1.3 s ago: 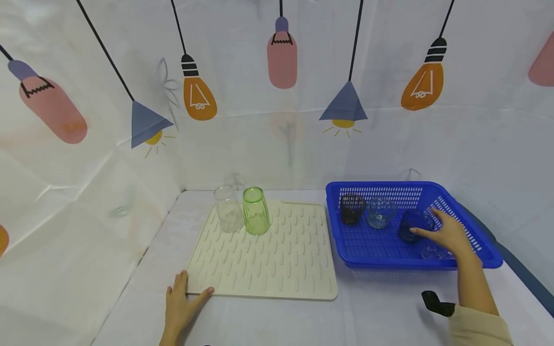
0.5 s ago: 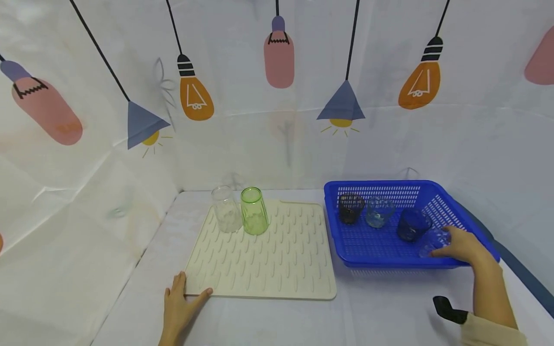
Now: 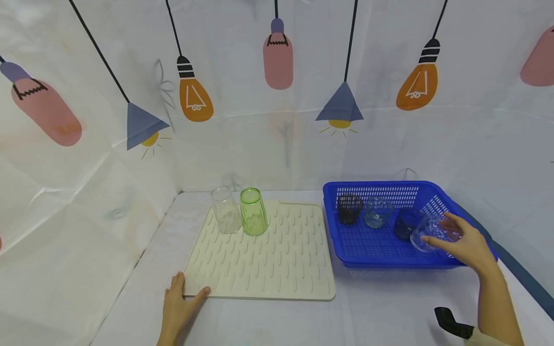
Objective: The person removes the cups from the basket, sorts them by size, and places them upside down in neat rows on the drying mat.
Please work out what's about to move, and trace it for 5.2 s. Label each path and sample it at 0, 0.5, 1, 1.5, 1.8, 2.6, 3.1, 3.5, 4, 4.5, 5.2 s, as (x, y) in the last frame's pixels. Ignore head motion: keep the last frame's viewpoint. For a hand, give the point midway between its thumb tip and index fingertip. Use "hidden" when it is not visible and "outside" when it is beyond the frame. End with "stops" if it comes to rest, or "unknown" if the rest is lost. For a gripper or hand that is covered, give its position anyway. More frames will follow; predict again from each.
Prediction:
short clear glass: (431, 234) (425, 226) (405, 228) (388, 228) (378, 228) (345, 233) (328, 236) (317, 239) (310, 241) (305, 242) (303, 242)
left hand: (191, 285) (203, 271) (222, 262) (239, 255) (250, 253) (273, 250) (285, 246) (298, 242) (308, 241) stops
right hand: (443, 227) (436, 219) (413, 222) (396, 223) (384, 223) (347, 230) (329, 236) (316, 240) (311, 241) (308, 242) (307, 243)

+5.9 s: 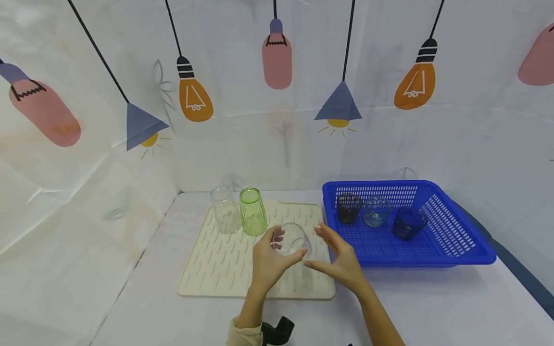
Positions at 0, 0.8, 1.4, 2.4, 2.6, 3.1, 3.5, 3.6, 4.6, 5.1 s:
short clear glass: (293, 241) (305, 239) (308, 240) (305, 242) (300, 241) (282, 241) (265, 242) (262, 242) (224, 246) (213, 251)
left hand: (295, 240) (293, 239) (287, 248) (193, 289) (192, 292) (189, 291) unknown
right hand: (315, 246) (316, 242) (314, 242) (311, 239) (304, 238) (284, 236) (266, 238) (264, 238) (219, 245) (207, 250)

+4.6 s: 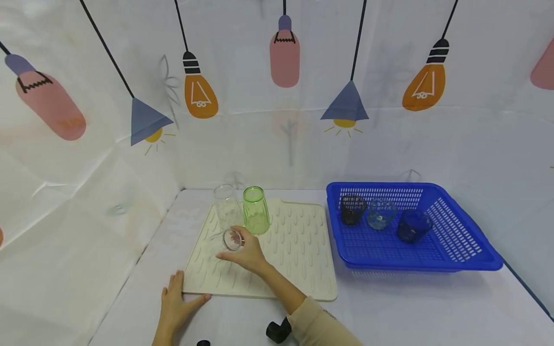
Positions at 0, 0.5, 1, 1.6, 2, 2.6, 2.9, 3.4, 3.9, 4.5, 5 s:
short clear glass: (227, 244) (216, 249) (208, 249) stops
right hand: (222, 244) (210, 248) (203, 249) (205, 251) (220, 246) (286, 222) (329, 218) (387, 212) (418, 206) (424, 213) (418, 224)

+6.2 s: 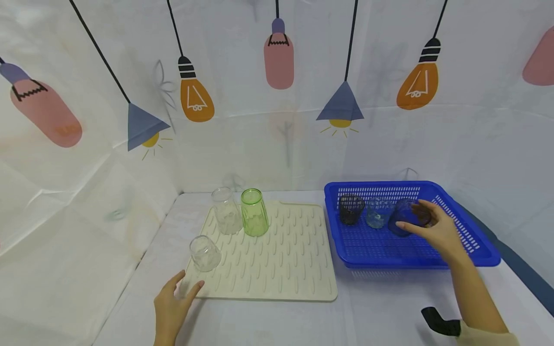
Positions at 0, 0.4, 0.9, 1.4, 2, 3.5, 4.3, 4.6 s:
short smoky gray glass: (406, 218) (397, 221) (381, 225) (359, 233) (337, 242) (303, 251) (303, 249) (297, 250)
left hand: (189, 281) (199, 274) (228, 265) (253, 260) (278, 257) (310, 252) (308, 251) (299, 249)
right hand: (417, 213) (404, 216) (388, 221) (367, 229) (340, 241) (309, 254) (307, 253) (313, 252)

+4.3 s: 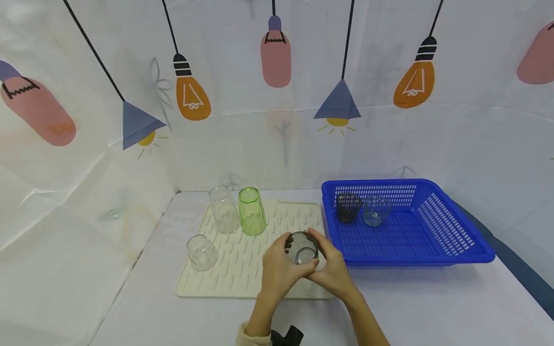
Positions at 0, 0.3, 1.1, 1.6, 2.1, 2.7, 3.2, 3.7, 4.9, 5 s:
short smoky gray glass: (301, 249) (294, 249) (300, 246) (305, 244) (299, 240) (285, 242) (267, 243) (253, 247) (236, 250) (234, 252)
left hand: (305, 249) (296, 248) (289, 246) (280, 254) (240, 275) (201, 291) (194, 296) (192, 295) unknown
right hand: (305, 252) (310, 251) (308, 245) (310, 245) (306, 239) (290, 237) (270, 239) (254, 243) (230, 250) (229, 250)

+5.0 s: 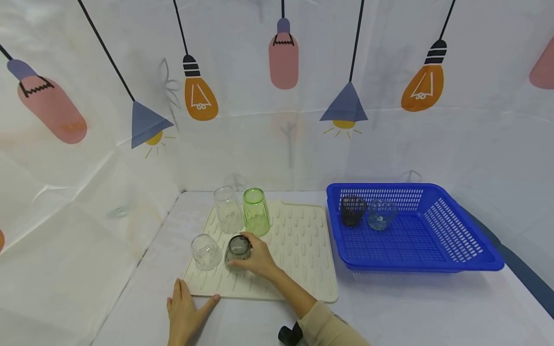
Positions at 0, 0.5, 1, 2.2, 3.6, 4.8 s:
right hand: (233, 250) (226, 252) (224, 254) (317, 225) (389, 202) (388, 211)

